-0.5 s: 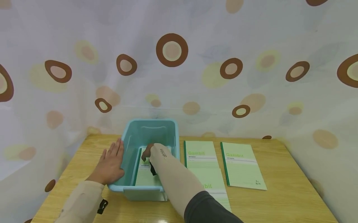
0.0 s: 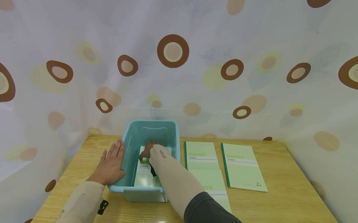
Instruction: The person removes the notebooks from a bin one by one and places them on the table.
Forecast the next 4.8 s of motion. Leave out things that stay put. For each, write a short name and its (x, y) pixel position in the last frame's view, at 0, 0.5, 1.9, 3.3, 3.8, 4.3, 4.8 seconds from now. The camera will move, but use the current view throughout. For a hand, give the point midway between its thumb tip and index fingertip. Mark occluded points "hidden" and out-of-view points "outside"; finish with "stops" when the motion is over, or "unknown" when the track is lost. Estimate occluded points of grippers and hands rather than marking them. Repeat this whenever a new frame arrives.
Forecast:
light green notebook: (152, 172) (151, 171) (153, 163) (231, 156) (256, 185) (258, 203) hidden
right hand: (150, 149) (145, 148) (142, 135) (218, 122) (237, 154) (235, 169) unknown

